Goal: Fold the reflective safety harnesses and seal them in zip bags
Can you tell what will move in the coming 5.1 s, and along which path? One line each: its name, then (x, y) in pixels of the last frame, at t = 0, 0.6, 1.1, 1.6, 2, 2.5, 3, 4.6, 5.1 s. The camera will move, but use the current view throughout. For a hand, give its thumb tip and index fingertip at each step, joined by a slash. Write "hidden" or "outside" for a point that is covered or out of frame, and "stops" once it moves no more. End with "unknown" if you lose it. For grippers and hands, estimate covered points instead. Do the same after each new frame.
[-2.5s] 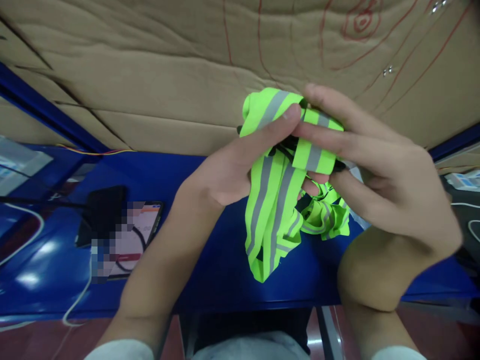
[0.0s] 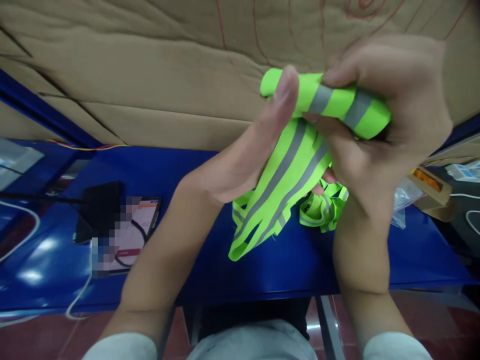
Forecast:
neon green reflective safety harness: (304, 140) (292, 123) (317, 108) (276, 124) (297, 121) (308, 100) (309, 96) (303, 101) (308, 103)
left hand: (306, 47)/(393, 110) (303, 100)/(323, 120) (308, 128)/(336, 129) (288, 117)/(306, 113) (307, 121)/(309, 113) (316, 152)/(321, 136) (328, 146)/(331, 118) (319, 162)/(321, 141) (310, 179)/(316, 165)
right hand: (316, 120)/(313, 77) (319, 108)/(312, 73) (333, 119)/(342, 54) unknown

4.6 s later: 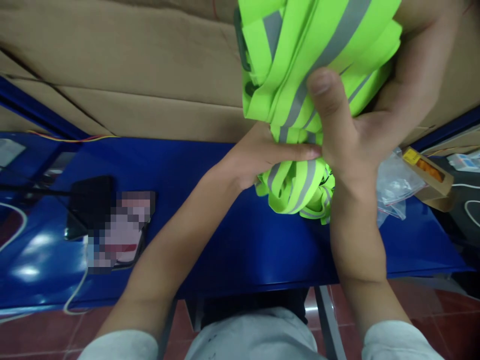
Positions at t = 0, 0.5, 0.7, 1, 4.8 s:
neon green reflective safety harness: (309, 75) (315, 79) (291, 97) (274, 110) (332, 204)
left hand: (325, 151)/(326, 126) (314, 169)/(320, 154) (306, 125)/(310, 121) (271, 52)/(287, 82) (273, 231)/(308, 198)
right hand: (321, 80)/(359, 6) (321, 95)/(353, 4) (308, 100)/(308, 51) (297, 106)/(280, 92) (326, 205)/(323, 184)

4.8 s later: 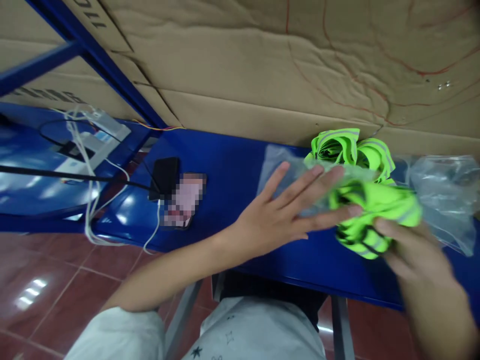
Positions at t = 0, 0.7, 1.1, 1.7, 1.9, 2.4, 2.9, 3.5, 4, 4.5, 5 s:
neon green reflective safety harness: (373, 215) (327, 210) (316, 216) (309, 221) (306, 221) (304, 230) (303, 231) (304, 223) (305, 219) (301, 227) (301, 219)
clear plastic zip bag: (293, 175) (252, 194) (253, 203) (262, 208) (259, 207) (261, 213) (261, 214) (260, 211) stops
left hand: (305, 227)/(351, 201) (294, 220)/(301, 182) (281, 244)/(303, 194) (290, 232)/(306, 200) (291, 236)/(314, 208) (293, 237)/(296, 201) (294, 244)/(302, 205) (294, 243)/(304, 197) (300, 245)/(309, 199) (298, 251)/(309, 206) (295, 249)/(309, 198)
right hand: (367, 214)/(364, 193) (325, 209)/(324, 193) (309, 218)/(313, 199) (303, 222)/(305, 203) (301, 220)/(305, 205) (300, 218)/(301, 218) (298, 220)/(302, 214) (301, 229)/(303, 201) (306, 212)/(309, 206) (310, 207)/(310, 202) (301, 224)/(307, 201)

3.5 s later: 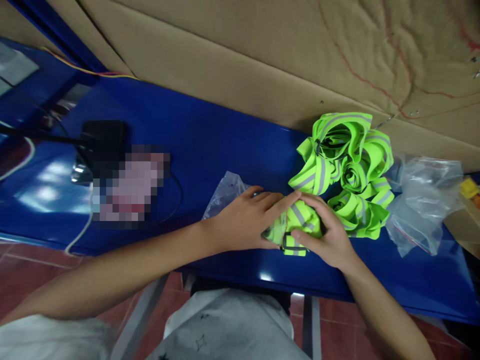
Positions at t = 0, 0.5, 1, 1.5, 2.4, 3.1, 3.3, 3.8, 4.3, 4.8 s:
neon green reflective safety harness: (294, 226) (295, 221) (290, 230) (292, 220) (288, 224) (300, 213) (283, 224) (277, 217) stops
clear plastic zip bag: (241, 208) (244, 208) (248, 210) (245, 207) (243, 206) (248, 194) (246, 200) (246, 195) (250, 199) (255, 195)
left hand: (279, 246)/(299, 195) (286, 249)/(303, 199) (284, 256)/(302, 206) (280, 253)/(305, 198) (284, 252)/(294, 184) (286, 243)/(291, 187) (281, 220)/(283, 203) (285, 217)/(282, 201) (280, 217)/(284, 214) (278, 219)/(286, 193)
right hand: (290, 233)/(297, 200) (297, 212)/(301, 205) (304, 208)/(303, 201) (291, 228)/(299, 200) (292, 225)/(286, 208) (298, 226)/(313, 207) (292, 241)/(296, 231) (287, 238)/(277, 222) (281, 238)/(276, 232) (293, 233)/(289, 221)

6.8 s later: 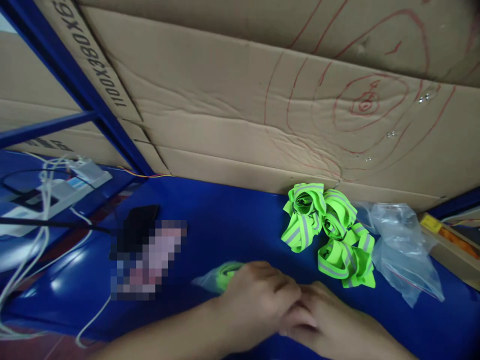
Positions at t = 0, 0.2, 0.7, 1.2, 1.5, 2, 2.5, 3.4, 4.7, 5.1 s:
neon green reflective safety harness: (233, 277) (219, 284) (273, 302) (268, 312) (263, 303) (269, 294) (277, 287) (277, 299) (274, 328) (273, 329)
clear plastic zip bag: (227, 279) (219, 285) (276, 292) (270, 302) (266, 292) (272, 283) (280, 275) (279, 288) (276, 318) (276, 320)
left hand: (319, 333)/(294, 308) (334, 310)/(298, 304) (298, 290)/(298, 279) (287, 264)/(292, 272) (276, 251)/(287, 271) (276, 249)/(281, 259) (266, 233)/(282, 245) (280, 255)/(294, 266) (288, 293)/(284, 311) (289, 297)/(285, 314)
right hand: (284, 330)/(284, 334) (278, 312)/(266, 308) (295, 279)/(284, 263) (289, 273)/(285, 257) (294, 267)/(292, 247) (293, 263)/(301, 265) (303, 251)/(312, 259) (298, 265)/(301, 266) (291, 287)/(290, 284) (289, 290)/(290, 289)

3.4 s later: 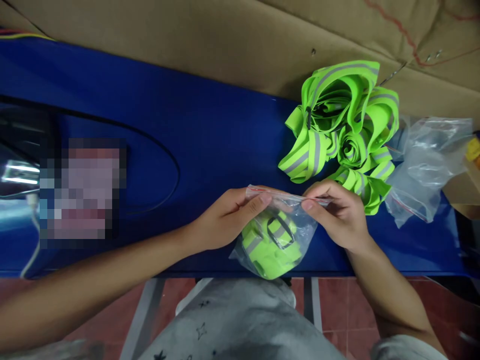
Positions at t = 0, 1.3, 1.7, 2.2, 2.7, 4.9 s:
neon green reflective safety harness: (270, 243) (265, 268) (264, 270) (265, 266) (265, 265) outside
clear plastic zip bag: (274, 231) (267, 257) (267, 260) (269, 255) (269, 255) outside
left hand: (280, 195)/(297, 207) (285, 235)/(277, 247) (285, 239)/(278, 250) (284, 219)/(281, 218) (281, 214)/(280, 216) (272, 183)/(271, 190)
right hand: (302, 203)/(305, 204) (288, 227)/(287, 222) (285, 229)/(286, 228) (286, 223)/(290, 222) (286, 220)/(286, 219) outside

